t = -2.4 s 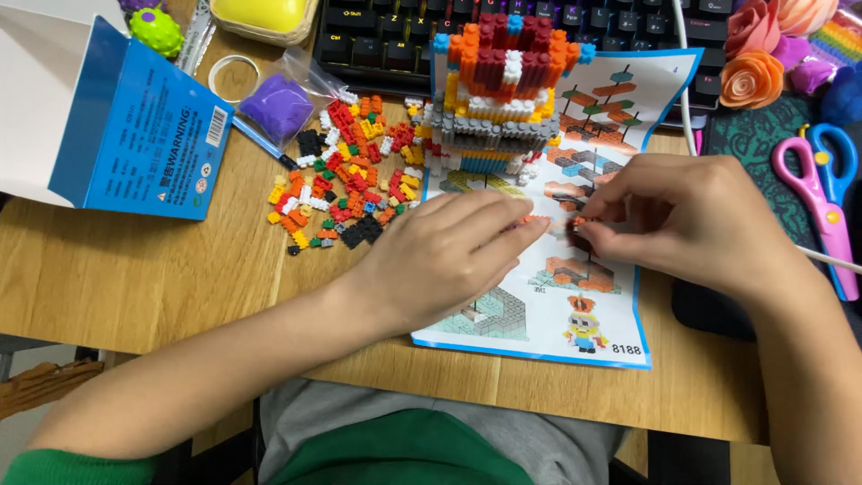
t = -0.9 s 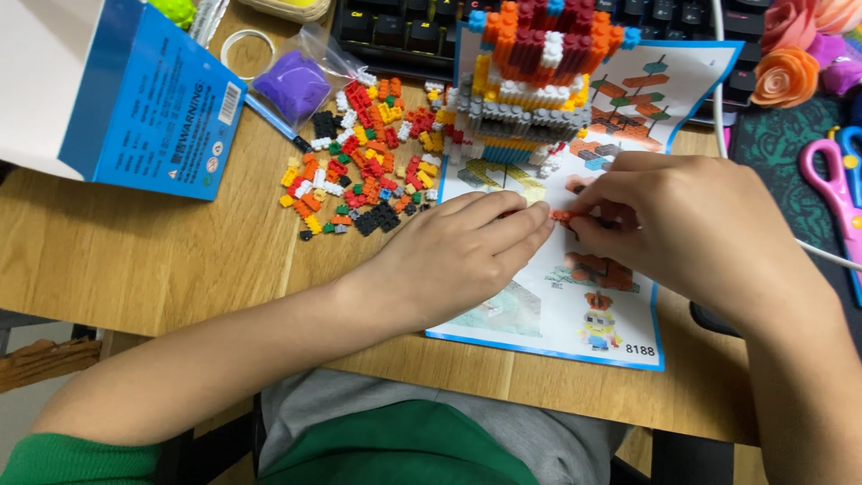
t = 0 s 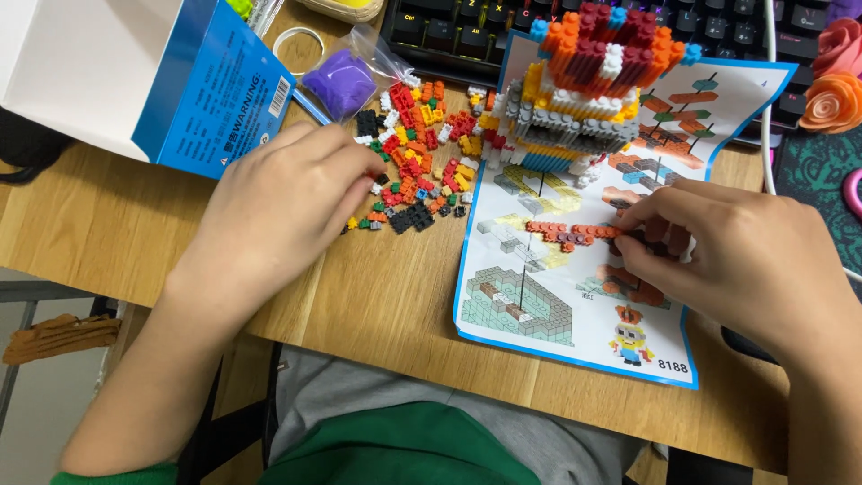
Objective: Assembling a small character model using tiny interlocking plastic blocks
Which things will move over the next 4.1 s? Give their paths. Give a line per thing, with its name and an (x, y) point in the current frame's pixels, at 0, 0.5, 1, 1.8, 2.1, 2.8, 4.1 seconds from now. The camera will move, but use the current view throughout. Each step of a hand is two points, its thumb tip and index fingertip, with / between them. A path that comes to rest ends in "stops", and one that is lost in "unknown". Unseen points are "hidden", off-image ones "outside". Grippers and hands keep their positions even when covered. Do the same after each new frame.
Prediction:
flat orange block assembly: (572, 236) (574, 234) (574, 235) (573, 235) (573, 235) (570, 237) (572, 259)
tiny orange brick: hidden hidden hidden hidden hidden (482, 226) (539, 251)
left hand: (368, 184)/(371, 175) (339, 170)/(377, 130) (374, 171)/(354, 167) (370, 164)/(354, 158) (384, 175)/(379, 164) (474, 242)/(488, 210) (528, 253)/(547, 234)
right hand: (632, 247)/(635, 228) (631, 247)/(637, 230) (630, 248)/(640, 230) (644, 287)/(665, 274) (614, 302)/(645, 292) (592, 248)/(626, 240) (549, 256)/(556, 246)

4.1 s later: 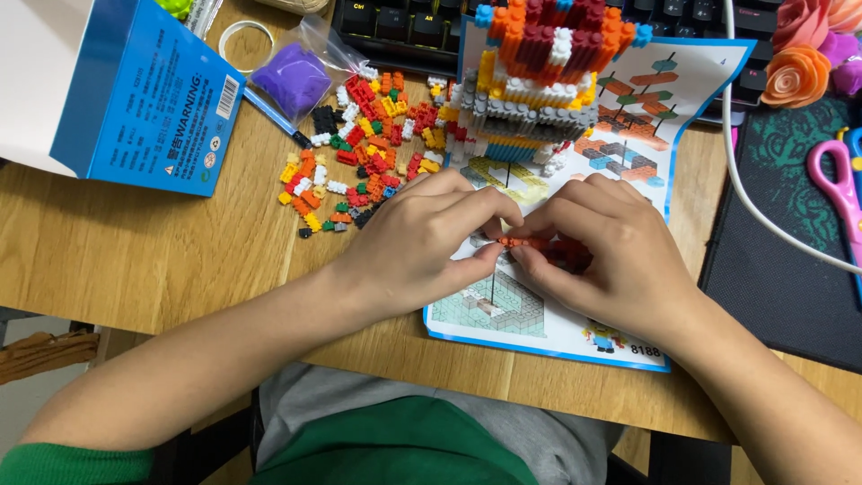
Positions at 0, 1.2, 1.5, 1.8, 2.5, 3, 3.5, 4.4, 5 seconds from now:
flat orange block assembly: (541, 247) (544, 239) (543, 238) (544, 238) (546, 237) (545, 237) (519, 241) (543, 234) (539, 231)
tiny orange brick: (505, 241) (504, 241) (506, 242) (506, 240) (506, 241) (506, 239) (505, 239) (502, 222) (500, 220)
left hand: (495, 244)/(511, 223) (495, 243)/(511, 225) (495, 244)/(511, 226) (495, 243)/(510, 225) (495, 242)/(510, 225) (497, 243)/(509, 225) (496, 241)/(512, 221) (491, 222)/(489, 219) (487, 225)/(471, 231)
right hand: (516, 245)/(523, 235) (519, 247)/(520, 234) (519, 247)/(517, 234) (521, 248)/(519, 232) (521, 246)/(519, 231) (520, 245)/(520, 232) (519, 246)/(518, 230) (603, 277)/(608, 229) (623, 333)/(589, 226)

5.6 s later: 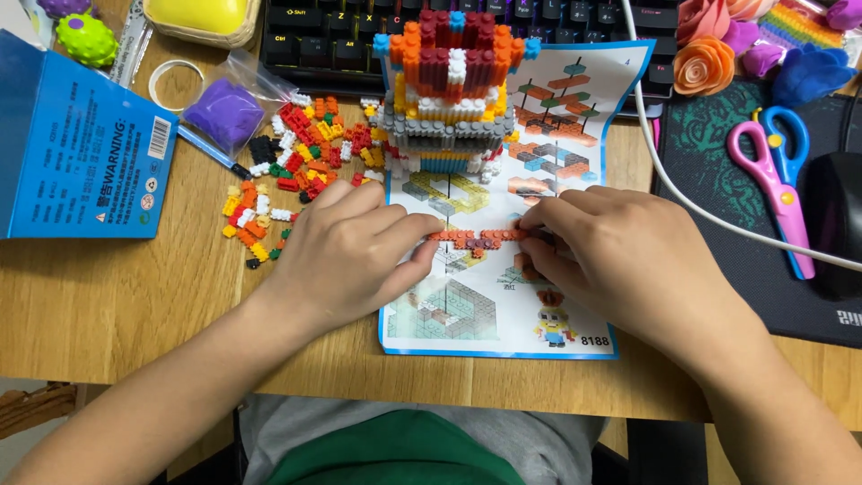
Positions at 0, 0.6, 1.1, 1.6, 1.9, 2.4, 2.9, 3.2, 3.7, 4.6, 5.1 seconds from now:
left hand: (437, 232)/(429, 229) (434, 235)/(424, 231) (434, 237)/(421, 231) (434, 236)/(421, 232) (434, 233)/(421, 230) (433, 236)/(422, 230) (431, 236)/(421, 227) (432, 240)/(422, 229) (289, 180)/(308, 144) (199, 242)/(203, 185) (231, 188)/(249, 143)

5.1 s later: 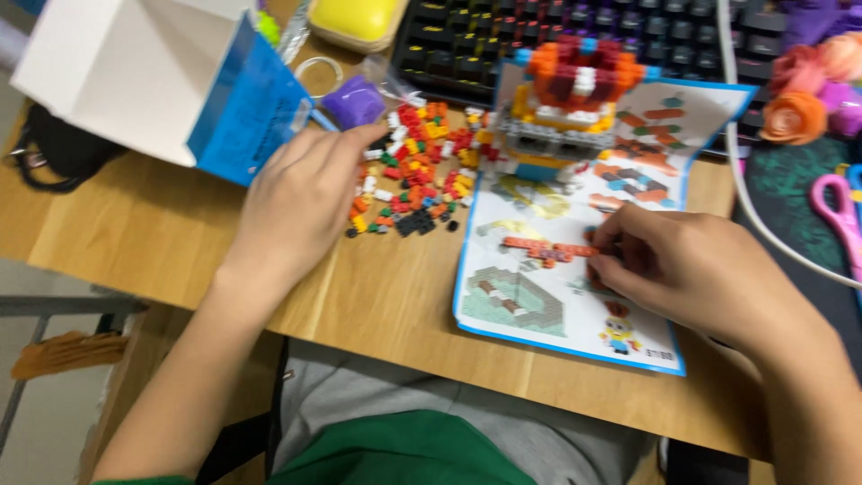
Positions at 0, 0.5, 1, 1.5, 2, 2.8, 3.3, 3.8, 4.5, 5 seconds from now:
flat orange block assembly: (550, 251) (544, 252) (546, 251) (546, 252) (545, 253) (544, 253) (542, 258) (590, 258) (556, 262) (550, 260)
tiny orange brick: (590, 251) (587, 255) (588, 255) (588, 254) (588, 255) (588, 254) (584, 260) (586, 265) (589, 271) (572, 287)
tiny orange brick: hidden hidden hidden hidden hidden hidden hidden hidden (586, 231) (574, 243)
left hand: (352, 166)/(376, 130) (356, 164)/(376, 136) (367, 164)/(385, 136) (375, 167)/(384, 151) (378, 162)/(373, 159) (376, 168)/(378, 160) (459, 223)/(460, 215) (570, 254)/(571, 250) (546, 269)/(537, 246) (537, 263)/(544, 240)
right hand: (604, 268)/(606, 253) (595, 268)/(603, 253) (593, 267)/(601, 251) (594, 266)/(603, 251) (592, 267)/(603, 252) (596, 271)/(603, 251) (588, 273)/(598, 260) (583, 272)/(587, 275) (594, 242)/(592, 230) (583, 250)/(593, 246)

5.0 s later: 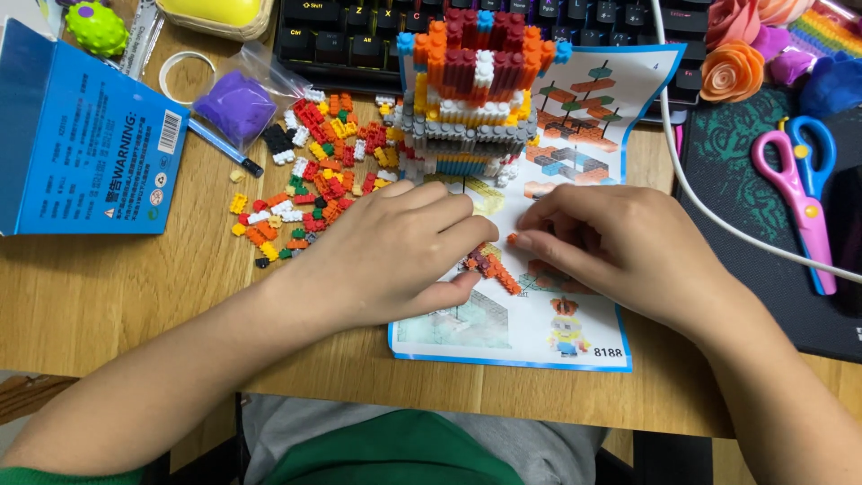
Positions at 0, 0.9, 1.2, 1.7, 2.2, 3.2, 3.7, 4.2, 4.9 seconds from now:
tiny orange brick: (513, 238) (505, 260) stops
left hand: (475, 267)/(480, 240) (481, 270)/(465, 251) stops
right hand: (523, 246)/(534, 238) (520, 270)/(507, 256) (521, 271)/(506, 257) (520, 270)/(507, 259) (519, 267)/(503, 258) (522, 269)/(507, 260) (522, 267)/(505, 259) stops

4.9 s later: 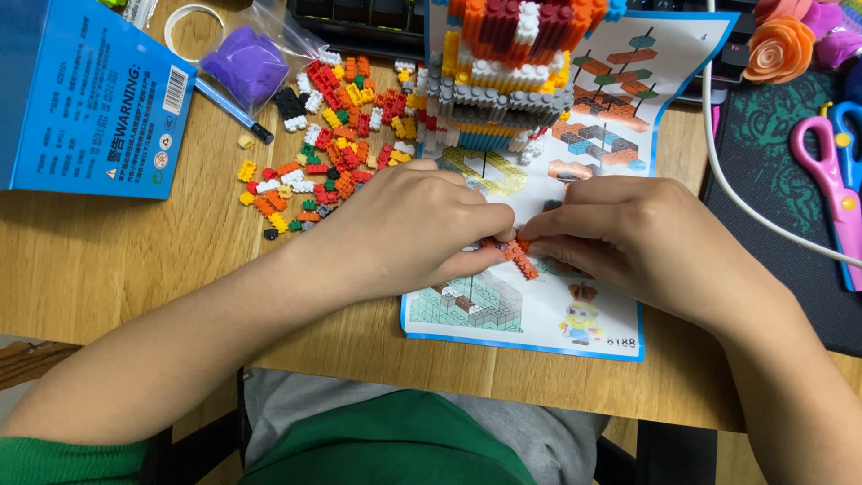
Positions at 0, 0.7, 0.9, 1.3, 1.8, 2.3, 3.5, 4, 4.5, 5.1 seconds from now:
flat orange block assembly: (509, 249) (507, 249) (508, 248) (507, 244) (510, 241) (504, 226) stops
tiny orange brick: (532, 275) (531, 275) (536, 269) hidden hidden hidden (550, 219) stops
tiny orange brick: (524, 245) (519, 245) (522, 240) (522, 238) (526, 231) (520, 217) (521, 214) stops
open blue cardboard box: (81, 92) (81, 92) (81, 92) (81, 92) (81, 92) (81, 92) (81, 92) (16, 63) (142, 118) (158, 88)
small bunch of red and orange bricks: hidden hidden hidden hidden hidden hidden hidden (57, 179) (84, 155) hidden
left hand: (502, 260)/(481, 235) (503, 256)/(484, 236) (507, 253)/(478, 231) (514, 249)/(482, 230) (515, 255)/(481, 227) (509, 243)/(487, 212) outside outside (91, 267)/outside (134, 244)/outside
right hand: (540, 250)/(524, 235) (553, 268)/(522, 249) (578, 242)/(543, 221) (550, 265)/(545, 248) (542, 250)/(557, 232) (552, 235)/(539, 217) (553, 241)/(541, 213) (552, 239)/(540, 211) stops

